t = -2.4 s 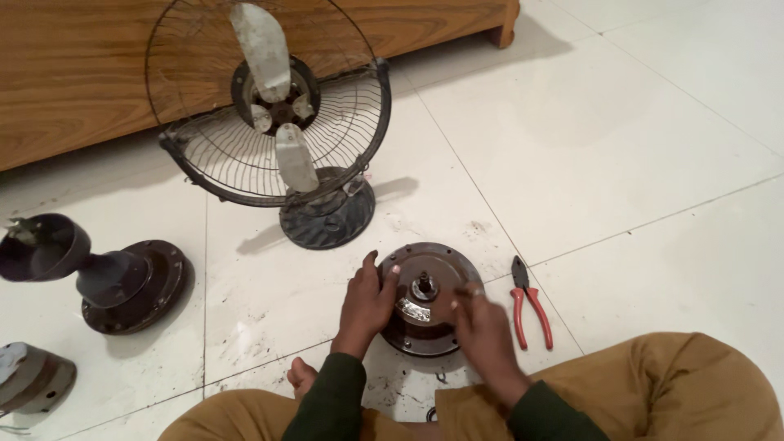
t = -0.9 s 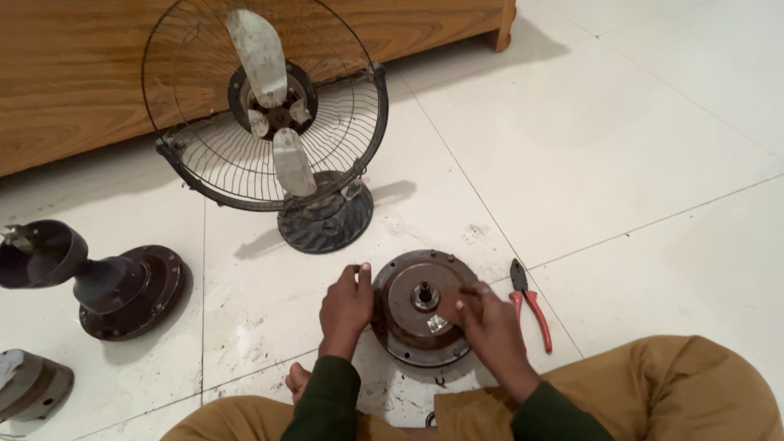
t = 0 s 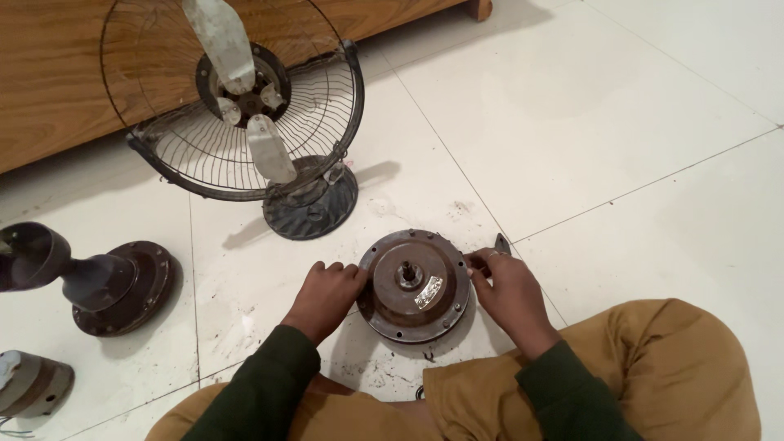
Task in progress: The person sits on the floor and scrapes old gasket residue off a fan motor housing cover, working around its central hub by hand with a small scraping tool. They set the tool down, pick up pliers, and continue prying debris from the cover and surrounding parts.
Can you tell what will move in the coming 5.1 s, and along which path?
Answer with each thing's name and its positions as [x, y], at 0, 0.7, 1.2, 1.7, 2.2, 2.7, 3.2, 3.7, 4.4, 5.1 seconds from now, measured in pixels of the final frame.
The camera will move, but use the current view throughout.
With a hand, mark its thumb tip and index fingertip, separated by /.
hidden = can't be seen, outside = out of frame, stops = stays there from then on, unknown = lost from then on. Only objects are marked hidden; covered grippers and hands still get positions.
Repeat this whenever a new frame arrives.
round brown fan motor housing: [413, 285] [414, 287] [413, 286] [412, 286] [412, 285] [417, 281] [422, 280] [410, 281] [381, 289] [370, 292]
red-handled pliers: [503, 249] [503, 249] [503, 249] [503, 249] [507, 269] [537, 249] [511, 271] stops
left hand: [347, 290]/[354, 282] [367, 295]/[350, 308] [365, 303]/[349, 307] [364, 299]/[352, 302] [365, 304]/[357, 300] [389, 319]/[381, 318] [419, 338]/[419, 345] [369, 310]/[363, 317] [377, 341]/[363, 342] [389, 335]/[378, 334]
right hand: [471, 268]/[471, 258] [464, 311]/[465, 292] [464, 300]/[471, 295] [520, 264]/[516, 258] [498, 289]/[525, 245] [532, 250]/[548, 235] [510, 267]/[519, 261] [505, 266]/[524, 264] [416, 308]/[422, 269] [439, 369]/[445, 364]

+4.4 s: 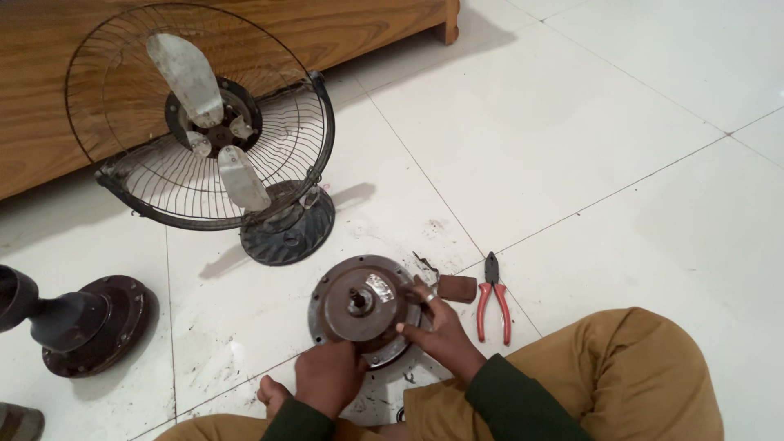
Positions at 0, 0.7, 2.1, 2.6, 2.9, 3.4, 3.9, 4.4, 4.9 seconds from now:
round brown fan motor housing: [364, 310] [354, 312] [356, 312] [354, 313] stops
loop-handled metal screwdriver: [401, 414] [414, 405] [455, 249] [416, 273] [402, 284] [389, 296] [379, 288] [373, 286] [368, 284]
left hand: [362, 363]/[349, 365] [375, 356]/[364, 355] [396, 336]/[385, 323] [400, 337]/[389, 313] [406, 339]/[402, 309] [405, 329]/[405, 304] [404, 313]/[402, 306] [407, 310]/[397, 305] [406, 314]/[403, 301]
right hand: [398, 327]/[404, 287] [427, 387]/[432, 381] [508, 234]/[507, 210] [459, 261]/[448, 245] [450, 275]/[435, 260] [435, 286]/[417, 269] [406, 277]/[401, 245] [380, 275]/[373, 248] [388, 277]/[371, 239]

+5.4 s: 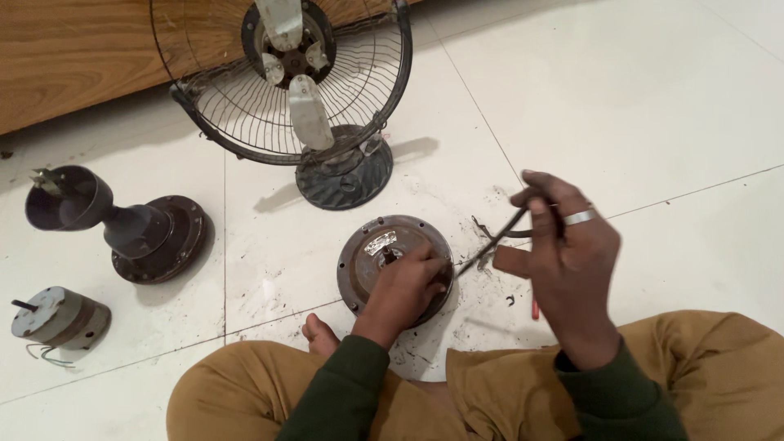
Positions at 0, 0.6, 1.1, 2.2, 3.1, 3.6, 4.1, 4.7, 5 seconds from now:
loop-handled metal screwdriver: [505, 232] [517, 238] [514, 238] [516, 239] [517, 243] [539, 241] stops
left hand: [442, 287]/[447, 266] [447, 279]/[439, 268] [448, 276]/[444, 269] [451, 283]/[441, 272] [454, 281]/[443, 270] [448, 275]/[443, 267] [450, 271]/[439, 263] [449, 277]/[440, 264] [449, 266]/[432, 267]
right hand: [533, 198]/[527, 176] [545, 200]/[534, 187] [536, 205]/[522, 189] [544, 201]/[532, 187] [548, 199]/[535, 187] [569, 195]/[558, 183] [560, 197]/[550, 186] [560, 200]/[547, 190] [569, 198]/[556, 187]

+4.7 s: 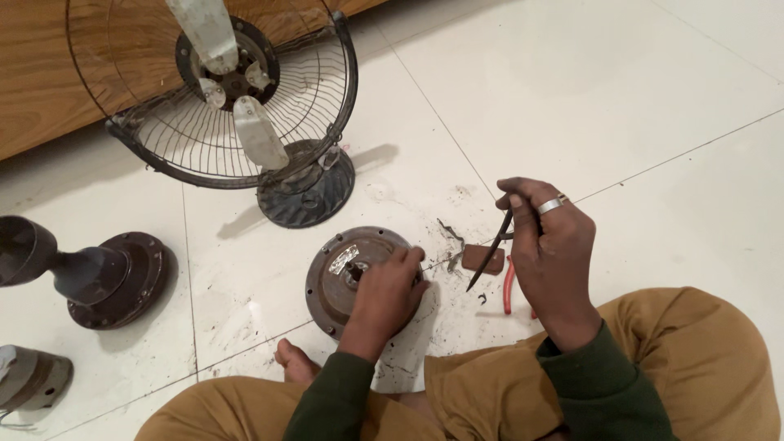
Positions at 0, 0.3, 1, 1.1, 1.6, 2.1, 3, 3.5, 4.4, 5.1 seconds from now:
loop-handled metal screwdriver: [499, 239] [503, 237] [523, 230] [525, 229] [564, 219] [542, 221] [438, 256] [435, 266] [431, 272] [430, 255]
small dark screw: hidden hidden hidden hidden [476, 222] [516, 207] stops
left hand: [426, 280]/[415, 269] [425, 270]/[408, 273] [411, 262]/[399, 271] [416, 258]/[402, 267] [477, 222]/[473, 215] [398, 262]/[401, 249] [396, 312]/[399, 296] [404, 307]/[403, 289] [410, 306]/[408, 287] [408, 304]/[413, 284]
right hand: [517, 195]/[504, 186] [525, 192]/[512, 182] [555, 181]/[541, 170] [559, 180]/[545, 169] [604, 175]/[592, 163] [563, 176]/[554, 166] [442, 221]/[441, 218] [438, 231]/[440, 226] [435, 237]/[434, 230] [423, 247]/[408, 237]

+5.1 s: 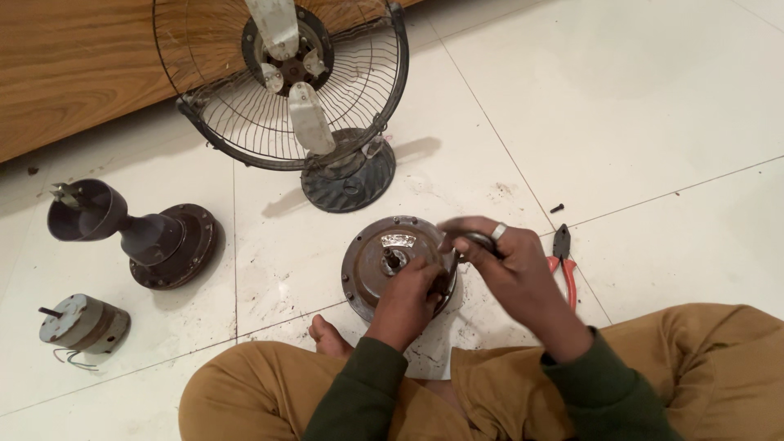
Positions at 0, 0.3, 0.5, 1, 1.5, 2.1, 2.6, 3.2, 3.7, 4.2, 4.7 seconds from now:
loop-handled metal screwdriver: [464, 249] [471, 247] [475, 265] [465, 256] [438, 249] [442, 240] [429, 250] [451, 242] [458, 240] [467, 259] [477, 249]
left hand: [437, 296]/[443, 278] [437, 298]/[448, 276] [442, 295]/[449, 281] [442, 292]/[444, 285] [436, 291]/[438, 287] [439, 292]/[442, 285] [438, 275]/[450, 275] [446, 289]/[446, 284] [448, 292]/[446, 287] [454, 294]/[450, 283] [459, 290]/[468, 273]
right hand: [458, 240]/[444, 229] [474, 251]/[463, 241] [465, 229]/[465, 237] [450, 228]/[448, 207] [440, 245]/[426, 228] [433, 243]/[430, 229] [415, 255]/[420, 236] [433, 262]/[447, 207] [457, 228]/[458, 206] [449, 242]/[457, 254] [453, 246]/[473, 222]

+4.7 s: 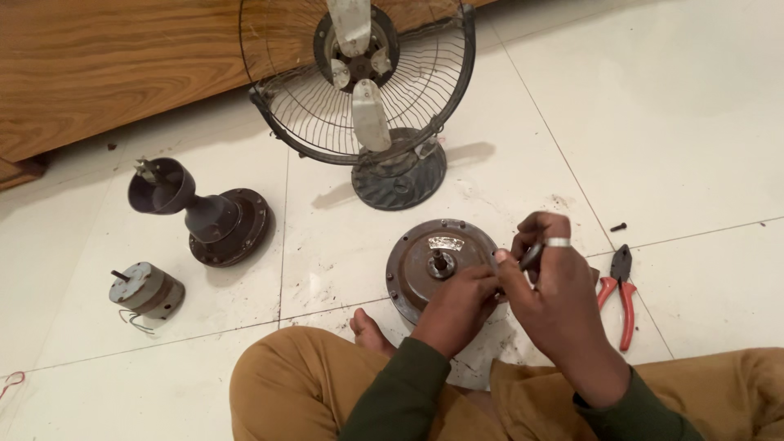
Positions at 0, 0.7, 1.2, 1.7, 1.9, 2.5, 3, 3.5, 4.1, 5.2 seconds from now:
loop-handled metal screwdriver: [527, 261] [516, 273] [499, 274] [493, 266] [492, 263] [493, 277] [526, 259] [529, 258] [534, 260] [569, 310]
left hand: [501, 300]/[512, 284] [506, 292]/[503, 282] [511, 289]/[503, 277] [499, 297]/[501, 280] [498, 295]/[501, 280] [504, 281]/[505, 272] [510, 289]/[508, 282] [516, 284]/[502, 275] [513, 301]/[515, 275] [512, 295]/[504, 287]
right hand: [502, 255]/[525, 233] [491, 269]/[506, 250] [498, 267]/[497, 248] [494, 271]/[492, 255] [495, 270]/[490, 248] [485, 282]/[484, 263] [514, 253]/[517, 245] [513, 258]/[522, 218] [523, 253]/[522, 241] [629, 303]/[595, 287]

